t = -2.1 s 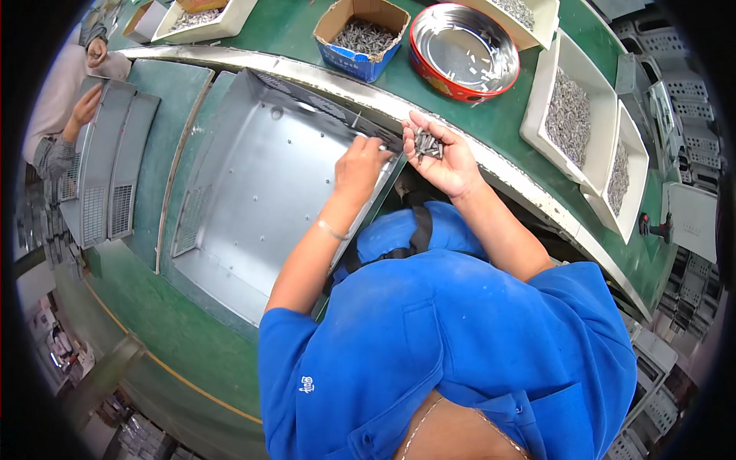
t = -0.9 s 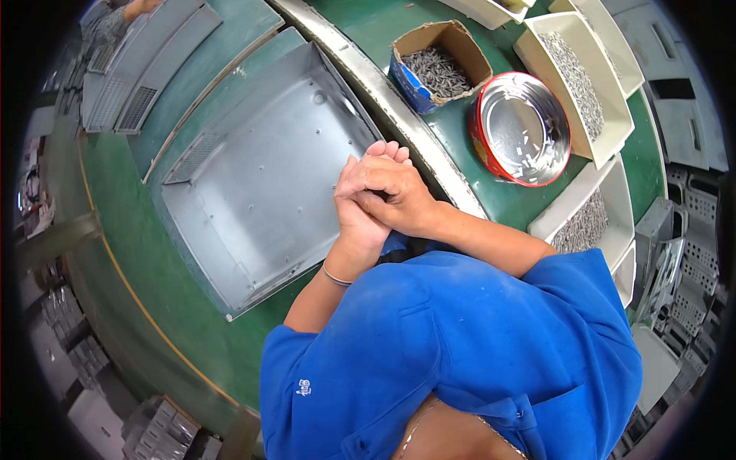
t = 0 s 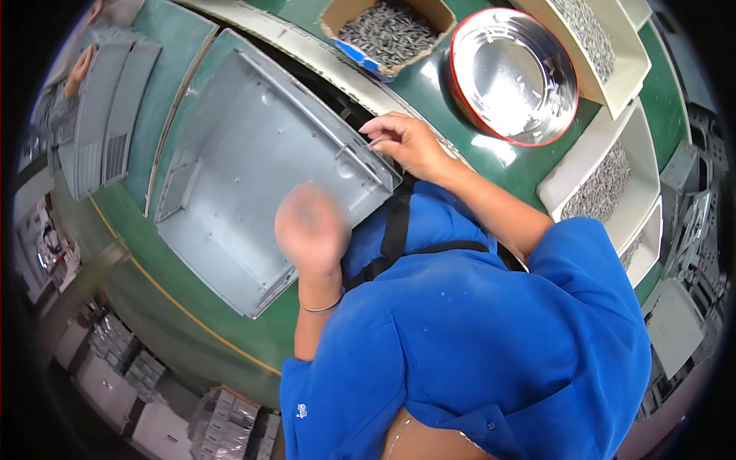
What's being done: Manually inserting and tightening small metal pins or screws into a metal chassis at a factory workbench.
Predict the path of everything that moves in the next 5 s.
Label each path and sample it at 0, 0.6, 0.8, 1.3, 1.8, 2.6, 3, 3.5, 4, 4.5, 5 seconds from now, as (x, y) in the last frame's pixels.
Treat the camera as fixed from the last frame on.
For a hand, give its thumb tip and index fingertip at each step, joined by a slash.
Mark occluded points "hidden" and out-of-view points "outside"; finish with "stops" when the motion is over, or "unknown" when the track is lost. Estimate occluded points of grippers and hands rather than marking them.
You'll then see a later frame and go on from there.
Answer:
bunch of small metal pins: (307, 214) (315, 217) (316, 215) (318, 213) (319, 218) (318, 220) (315, 218) (321, 233) (314, 222) (308, 211) (312, 210)
small metal pin: (369, 144) (377, 157) (368, 155) (363, 154) (365, 153) (357, 150) (363, 154) hidden hidden hidden hidden
small metal pin: hidden hidden hidden hidden hidden hidden hidden hidden (372, 192) (378, 168) (377, 169)
left hand: (289, 197)/(300, 193) (299, 194)/(307, 180) (302, 196)/(309, 178) (299, 190)/(309, 186) (294, 191)/(305, 188) (293, 195)/(307, 190) (290, 191)/(309, 182) (299, 197)/(324, 208) (357, 185)/(369, 206) (292, 191)/(304, 185) (300, 190)/(307, 177)
right hand: (375, 144)/(363, 130) (387, 156)/(375, 143) (377, 154)/(367, 139) (372, 153)/(362, 143) (374, 151)/(368, 144) (363, 148)/(364, 145) (367, 149)/(366, 151) (368, 138)/(368, 139) (379, 191)/(374, 192) (383, 165)/(382, 165) (380, 169)/(385, 170)

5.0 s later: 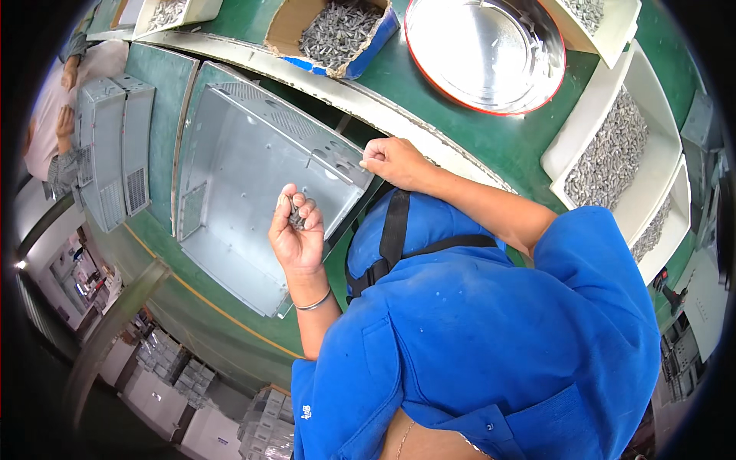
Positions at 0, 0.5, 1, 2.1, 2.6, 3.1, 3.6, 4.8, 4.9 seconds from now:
bunch of small metal pins: (297, 217) (298, 226) (299, 239) (325, 267) (300, 248) stops
small metal pin: hidden hidden hidden (338, 266) (356, 203) stops
left hand: (283, 201)/(288, 188) (283, 210)/(293, 197) (286, 216)/(294, 203) (314, 247)/(331, 246) (292, 228)/(304, 233) (289, 231)/(302, 234) (288, 233)/(301, 233) (293, 237)/(308, 228) (293, 239)/(308, 229)
right hand: (364, 166)/(371, 166) (356, 163)/(374, 172) (360, 155)/(372, 160) (343, 262)/(340, 261) (359, 210)/(359, 203) (362, 207)/(363, 200) (363, 209)/(364, 200) (363, 200)/(359, 206) (362, 203)/(359, 206)

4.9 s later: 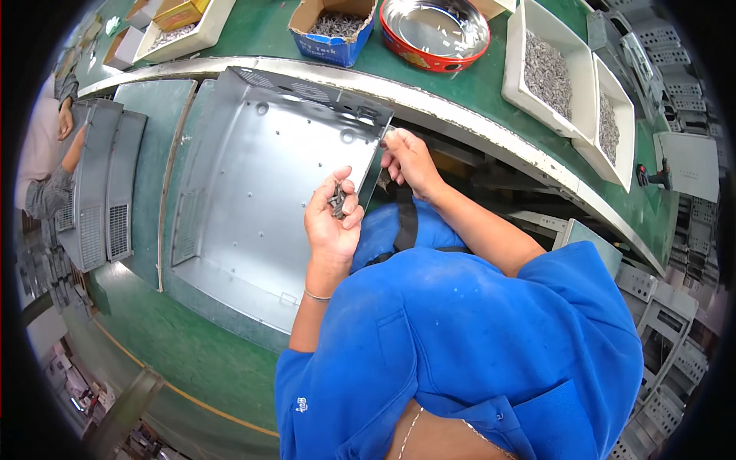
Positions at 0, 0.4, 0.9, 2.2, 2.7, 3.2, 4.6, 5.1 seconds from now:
bunch of small metal pins: (338, 201) (341, 204) (357, 211) (334, 232) (333, 231) (332, 228) (323, 254) (271, 265)
small metal pin: hidden hidden (355, 188) (369, 171) (368, 169) (370, 168) hidden hidden
left hand: (328, 182)/(342, 169) (332, 179)/(345, 168) (345, 182)/(357, 164) (323, 201)/(340, 189) (323, 200)/(340, 189) (320, 201)/(336, 192) (302, 230)/(317, 205) (242, 247)/(246, 216)
right hand: (388, 137)/(383, 149) (386, 138)/(384, 154) (362, 187)/(359, 191) (372, 171)/(377, 165) (372, 170)/(378, 161) (375, 167)/(376, 163) (381, 158)/(380, 164) (257, 241)/(252, 241)

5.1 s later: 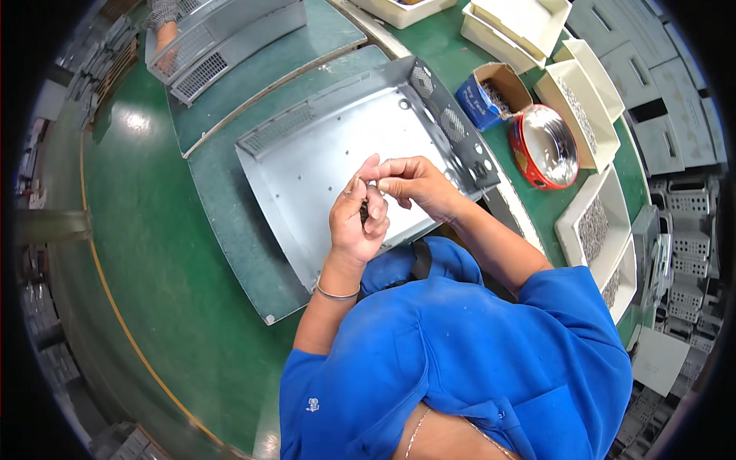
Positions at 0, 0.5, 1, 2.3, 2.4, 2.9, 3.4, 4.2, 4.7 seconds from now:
bunch of small metal pins: (363, 210) (377, 187) (379, 196) (373, 190) (369, 186) (356, 162) (348, 159) (359, 172) (359, 171)
small metal pin: (374, 184) (408, 98) (426, 86) (426, 86) (428, 86) hidden hidden hidden hidden
small metal pin: hidden hidden hidden hidden hidden (358, 145) (386, 87) (400, 58) (399, 54)
left hand: (356, 178)/(377, 161) (371, 158)/(385, 150) (378, 168)/(391, 165) (367, 167)/(382, 160) (362, 163)/(376, 155) (349, 140)/(356, 135) (340, 140)/(353, 134) (353, 153)/(363, 152) (352, 152)/(368, 150)
right hand: (379, 183)/(368, 181) (408, 99)/(404, 101) (430, 88)/(426, 87) (437, 88)/(431, 84) (437, 88)/(432, 84) (363, 151)/(365, 148) (386, 92)/(382, 96) (397, 72)/(403, 66) (400, 66)/(402, 64)

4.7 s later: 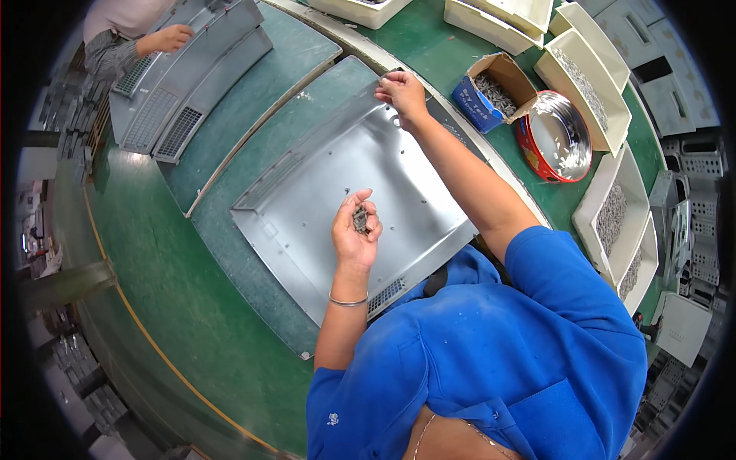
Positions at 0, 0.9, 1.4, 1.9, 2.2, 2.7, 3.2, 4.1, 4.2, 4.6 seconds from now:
bunch of small metal pins: (361, 220) (343, 231) (334, 237) (339, 236) (340, 236) (340, 237) (337, 237) (332, 241) (331, 240) (324, 241)
small metal pin: (378, 80) (349, 182) (352, 180) (354, 104) (355, 104) (357, 99) (350, 102) hidden hidden hidden
left hand: (349, 201)/(366, 194) (334, 215)/(340, 209) (323, 221)/(329, 214) (330, 219)/(334, 214) (330, 219)/(335, 213) (330, 220)/(335, 214) (326, 223)/(333, 208) (305, 225)/(317, 209) (306, 224)/(317, 209) (303, 225)/(318, 216)
right hand: (384, 81)/(386, 77) (378, 96)/(374, 104) (355, 158)/(356, 159) (363, 100)/(361, 101) (365, 99)/(362, 99) (368, 94)/(363, 95) (360, 97)/(360, 101) (328, 222)/(330, 224) (328, 230)/(329, 229) (319, 219)/(319, 219)

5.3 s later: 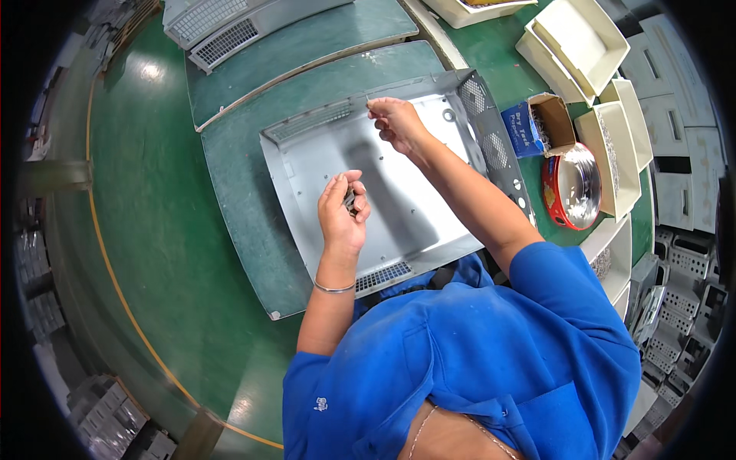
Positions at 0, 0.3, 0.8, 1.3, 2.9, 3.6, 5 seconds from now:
bunch of small metal pins: (350, 200) (349, 203) (349, 202) (347, 203) (316, 236) (315, 234) (304, 246)
left hand: (342, 178)/(354, 174) (342, 181)/(353, 176) (342, 180)/(352, 176) (339, 183)/(350, 171) (297, 209)/(306, 195) (295, 211)/(308, 198) (279, 225)/(284, 197)
right hand: (368, 107)/(370, 109) (365, 101)/(366, 102) (366, 99)/(367, 102) (368, 96)/(363, 103) (297, 121)/(296, 120) (296, 120)/(294, 122) (302, 212)/(303, 216)

